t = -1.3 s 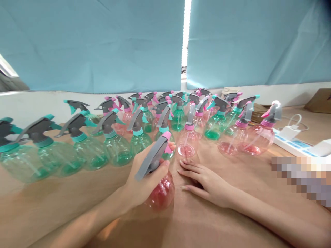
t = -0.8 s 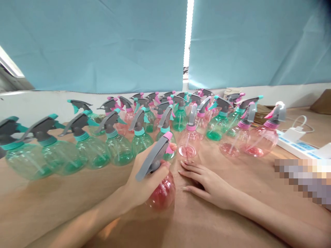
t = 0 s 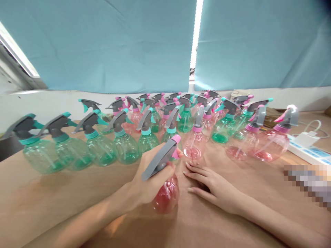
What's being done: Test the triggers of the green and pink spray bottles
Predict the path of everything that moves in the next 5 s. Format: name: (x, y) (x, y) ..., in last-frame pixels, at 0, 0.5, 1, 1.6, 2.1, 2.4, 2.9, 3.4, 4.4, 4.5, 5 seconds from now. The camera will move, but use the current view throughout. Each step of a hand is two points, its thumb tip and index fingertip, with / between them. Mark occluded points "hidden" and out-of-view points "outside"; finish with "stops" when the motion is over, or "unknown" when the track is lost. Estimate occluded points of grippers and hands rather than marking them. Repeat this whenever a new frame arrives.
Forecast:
left hand: (171, 165)/(173, 167) (172, 165)/(173, 167) (170, 163)/(167, 166) (170, 164)/(169, 164) (169, 163)/(171, 162) (171, 164)/(171, 163) (170, 164)/(175, 158) (171, 164)/(173, 161) (172, 164)/(172, 161) stops

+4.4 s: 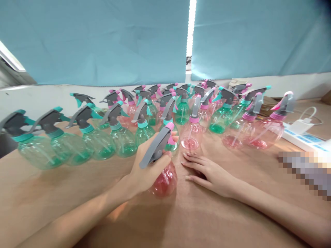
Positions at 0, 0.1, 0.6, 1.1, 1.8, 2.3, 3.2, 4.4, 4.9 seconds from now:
left hand: (168, 154)/(168, 151) (168, 155)/(168, 152) (169, 153)/(169, 154) (168, 150)/(166, 150) (170, 151)/(170, 144) (170, 150)/(175, 139) (172, 153)/(174, 143) (172, 149)/(172, 149) (170, 154)/(176, 135)

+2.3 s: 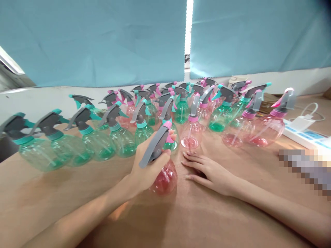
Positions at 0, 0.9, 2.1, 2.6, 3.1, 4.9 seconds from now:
left hand: (169, 150)/(174, 139) (171, 153)/(173, 142) (171, 149)/(171, 149) (170, 154)/(175, 135) (167, 152)/(173, 146) (166, 155)/(171, 153)

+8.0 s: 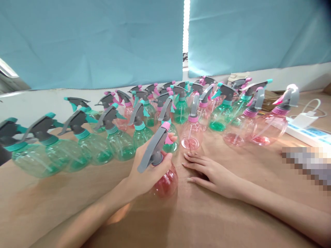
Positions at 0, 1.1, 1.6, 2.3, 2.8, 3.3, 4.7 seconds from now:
pink spray bottle with gray head: (164, 170) (170, 171) (227, 168) (229, 137) (214, 124) stops
pink spray bottle with gray head: (243, 124) (243, 124) (243, 124) (243, 124) (243, 124) (243, 124) (245, 157)
left hand: (169, 154)/(173, 141) (175, 151)/(180, 145) (235, 146)/(231, 136) (211, 163)/(211, 148) (204, 174)/(215, 166) (205, 173)/(213, 165) (227, 169)/(218, 152)
right hand: (190, 182)/(182, 164) (193, 185)/(184, 166) (220, 195)/(212, 153) (221, 146)/(225, 130) (210, 131)/(213, 115) (233, 132)/(229, 112) (237, 160)/(251, 154)

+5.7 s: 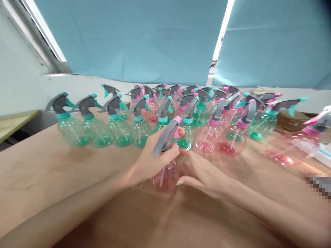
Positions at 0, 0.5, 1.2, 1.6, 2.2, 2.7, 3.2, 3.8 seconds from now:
pink spray bottle with gray head: (166, 165) (168, 164) (175, 163) (175, 163) (175, 165) (173, 162) stops
left hand: (179, 146)/(185, 133) (178, 147)/(186, 134) (184, 149)/(191, 132) (183, 149)/(192, 135) (182, 150)/(187, 146) (181, 148)/(188, 129) (182, 148)/(187, 124) (183, 148)/(187, 124)
right hand: (176, 181)/(174, 151) (193, 176)/(187, 164) stops

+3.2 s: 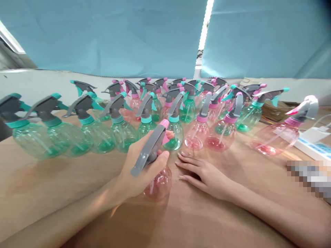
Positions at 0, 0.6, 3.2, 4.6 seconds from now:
left hand: (166, 155)/(171, 125) (167, 155)/(170, 126) (162, 156)/(171, 133) (163, 154)/(171, 131)

